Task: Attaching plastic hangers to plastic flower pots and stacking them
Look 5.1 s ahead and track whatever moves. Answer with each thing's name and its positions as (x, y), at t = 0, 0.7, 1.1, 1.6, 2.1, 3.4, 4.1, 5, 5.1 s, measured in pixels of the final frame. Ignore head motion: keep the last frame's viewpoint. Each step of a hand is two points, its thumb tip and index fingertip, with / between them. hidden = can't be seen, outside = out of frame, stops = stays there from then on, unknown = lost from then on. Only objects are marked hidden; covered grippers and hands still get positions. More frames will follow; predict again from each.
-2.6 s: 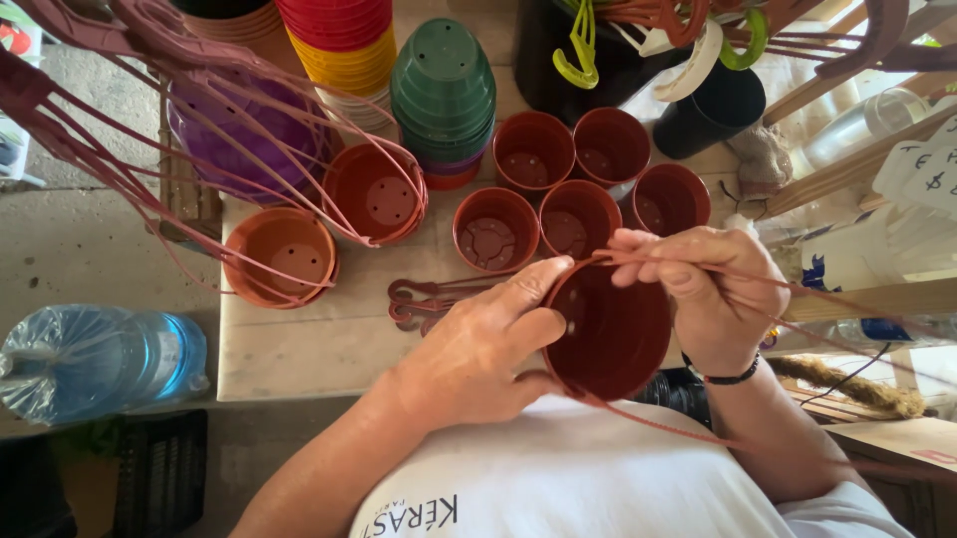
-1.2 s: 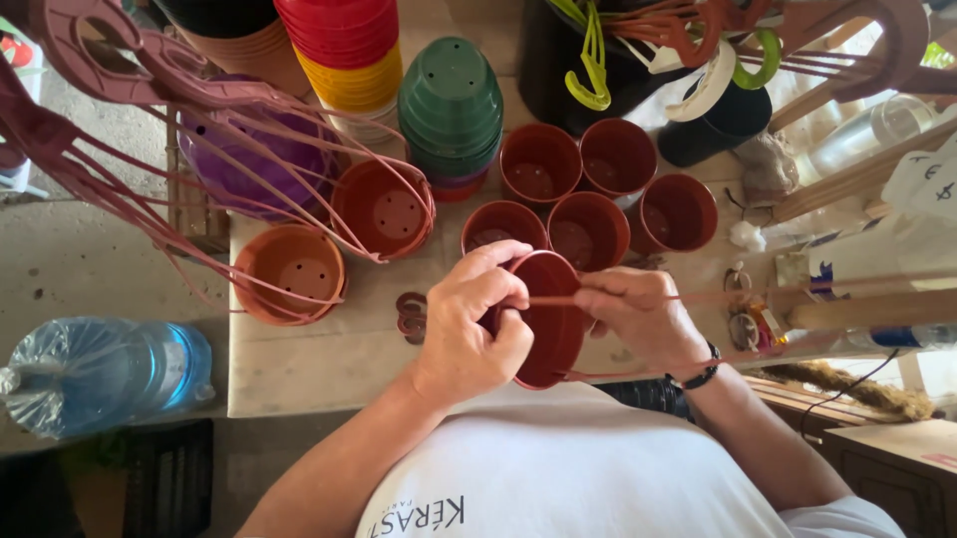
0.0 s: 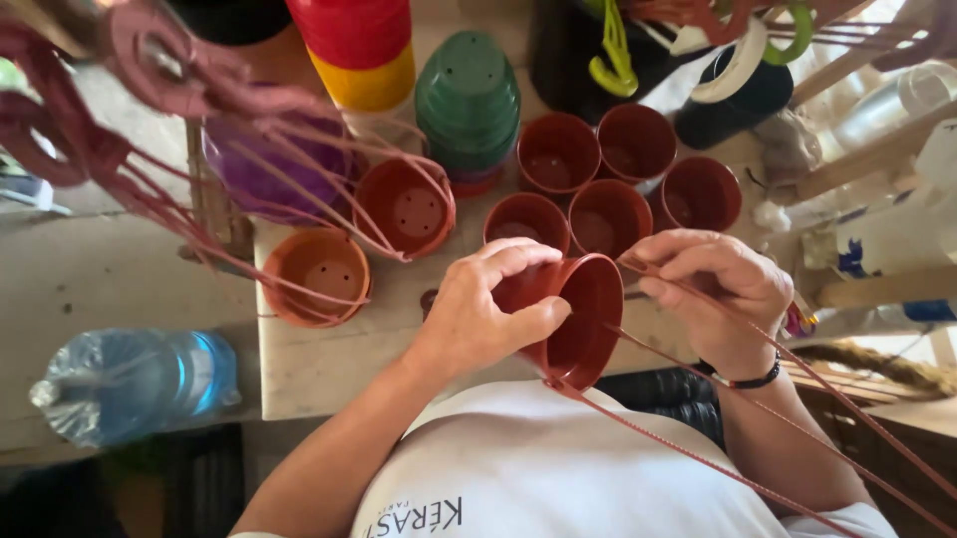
terracotta plastic pot: (568, 321) (641, 297) (642, 308) (604, 293) (567, 328) (809, 202) (777, 200) (775, 216) (779, 214)
three-strand plastic hanger: (785, 396) (848, 332) (853, 336) (831, 261) (798, 305) outside (897, 154) (944, 175) (949, 173)
left hand: (557, 306)/(560, 262) (653, 274)/(650, 224) (658, 279)/(650, 235) (598, 268)/(601, 240) (534, 299)/(548, 277) (541, 342)/(547, 328) (543, 345)/(550, 331) (701, 220)/(706, 216) (701, 212)/(702, 214)
right hand: (642, 285)/(659, 277) (691, 248)/(715, 243) (687, 247)/(703, 248) (660, 261)/(655, 245) (638, 314)/(627, 312) (861, 226)/(858, 227) (821, 216)/(824, 211) (825, 230)/(823, 226) (829, 230)/(827, 228)

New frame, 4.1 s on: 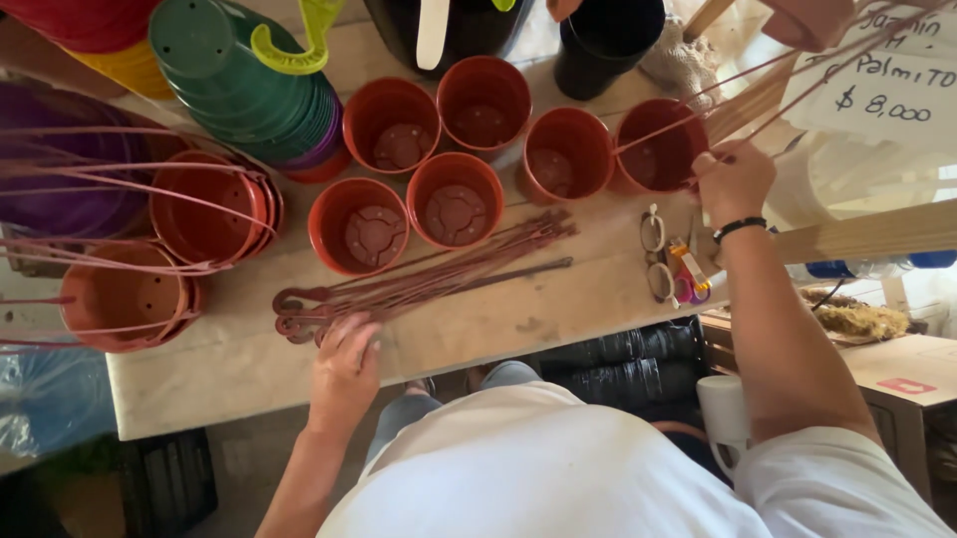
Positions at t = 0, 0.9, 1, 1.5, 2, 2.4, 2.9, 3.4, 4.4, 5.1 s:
three-strand plastic hanger: (778, 82) (852, 101) (859, 97) (794, 86) (674, 153) stops
terracotta plastic pot: (567, 155) (567, 153) (561, 150) (563, 171) (387, 319) (255, 348) (201, 351) (169, 355) (358, 367) (333, 365)
three-strand plastic hanger: hidden hidden hidden hidden hidden hidden hidden (438, 282) (434, 239) (533, 348)
left hand: (375, 339)/(377, 324) (539, 184)/(545, 180) (538, 175)/(539, 178) (525, 206)/(534, 203) (303, 370)/(334, 367) (194, 409)/(207, 403) (143, 415)/(148, 412) (120, 421)/(124, 420) (344, 409)/(339, 358) (367, 403)/(373, 396)
right hand: (693, 165)/(698, 158) (703, 180)/(703, 175) (704, 180)/(705, 178) (713, 162)/(714, 164) (699, 231)/(691, 253) (445, 309)/(438, 303) (453, 279)/(455, 277) (467, 268)/(464, 264) (452, 333)/(458, 325) (352, 408)/(357, 393)

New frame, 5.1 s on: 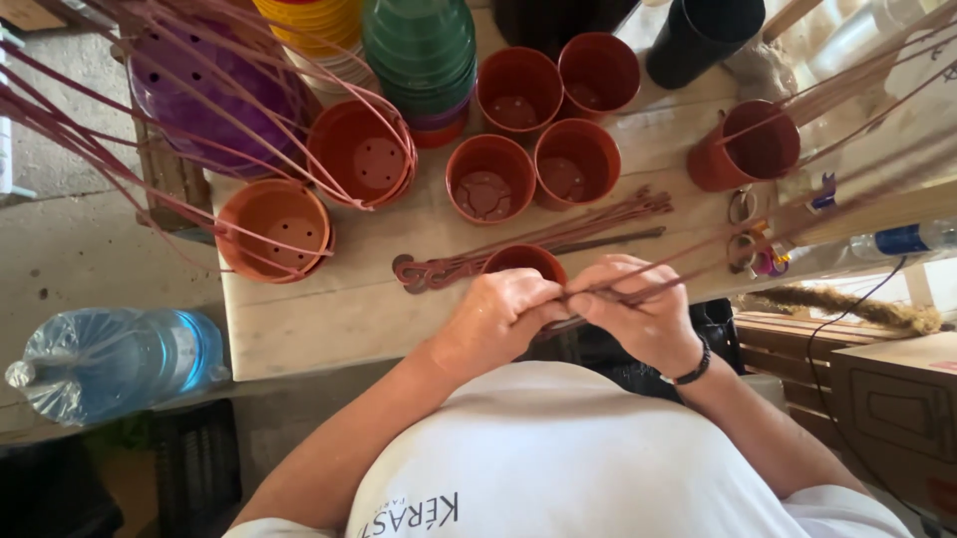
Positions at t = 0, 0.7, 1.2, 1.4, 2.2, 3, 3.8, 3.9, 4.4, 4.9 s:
terracotta plastic pot: (523, 276) (521, 283) (545, 289) (570, 293) (562, 285) (542, 265) (533, 310) stops
three-strand plastic hanger: (763, 232) (778, 288) (780, 292) (781, 319) (783, 369) (701, 130) (560, 151) (554, 156) (561, 171) (578, 181)
left hand: (565, 305)/(566, 301) (491, 299)/(483, 264) (500, 282)/(519, 246) (529, 282)/(553, 241) (540, 287)/(555, 241) (492, 270)/(505, 219) (490, 277)/(478, 238) (483, 272)/(475, 245) (561, 287)/(569, 270) (570, 292)/(572, 280)
right hand: (569, 300)/(572, 287) (603, 269)/(603, 264) (612, 269)/(614, 262) (609, 269)/(615, 260) (591, 271)/(601, 262) (621, 246)/(614, 240) (566, 306)/(568, 293) (564, 302)/(561, 293) (540, 321)/(549, 329) (552, 318)/(569, 305)

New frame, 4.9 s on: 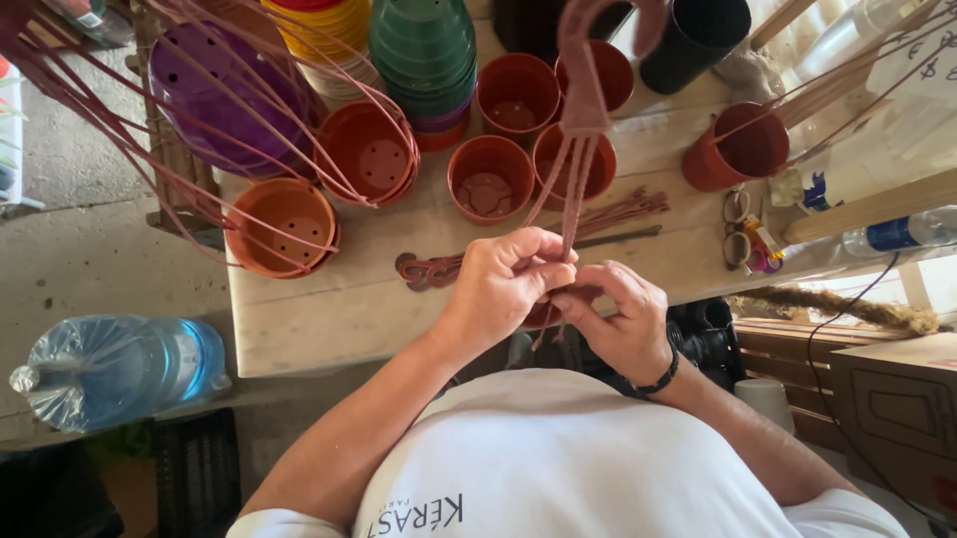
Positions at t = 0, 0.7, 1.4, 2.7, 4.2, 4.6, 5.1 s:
terracotta plastic pot: (544, 306) (544, 306) (544, 306) (530, 274) (494, 256) (480, 205) (484, 196)
three-strand plastic hanger: (577, 164) (580, 150) (611, 255) (541, 245) (650, 387) (655, 370) (677, 358)
left hand: (571, 270)/(573, 258) (566, 270)/(569, 252) (528, 308)/(529, 305) (532, 307)/(534, 302) (527, 258)/(529, 209) (513, 226)/(507, 176) (518, 221)/(508, 169)
right hand: (555, 298)/(571, 286) (579, 260)/(589, 262) (578, 246)/(577, 236) (543, 234)/(546, 224) (530, 223)/(523, 229) (557, 207)/(546, 201) (576, 205)/(560, 204)

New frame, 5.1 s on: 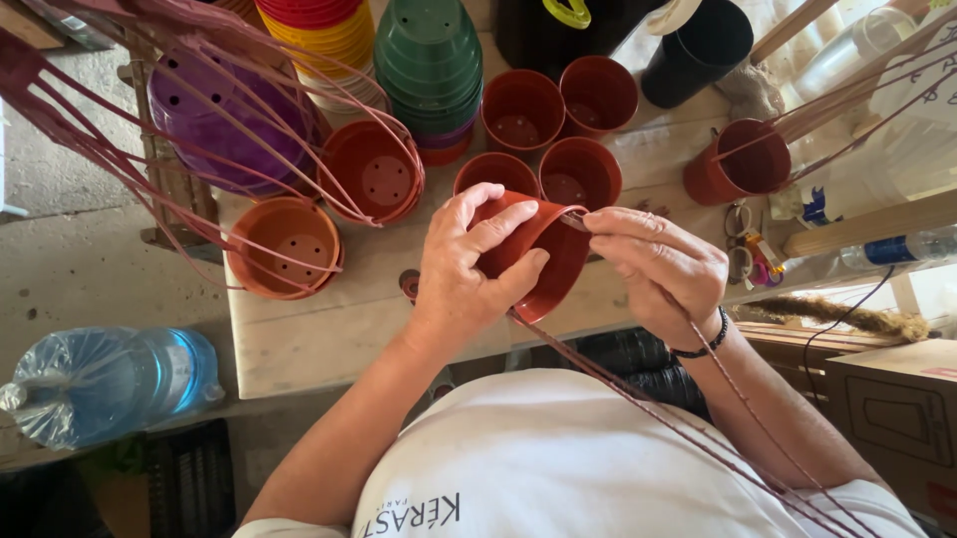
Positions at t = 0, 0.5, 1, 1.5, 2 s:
terracotta plastic pot: (534, 259) (547, 271) (554, 287) (544, 252) (580, 275)
three-strand plastic hanger: (718, 411) (735, 405) (744, 407) (666, 271) (691, 283)
left hand: (543, 258)/(534, 206) (555, 266)/(546, 214) (559, 264)/(555, 224) (512, 231)/(510, 203) (541, 255)/(538, 232)
right hand: (609, 249)/(592, 247) (589, 234)/(586, 239) (585, 239)/(582, 244) (622, 263)/(598, 222) (608, 250)/(600, 237)

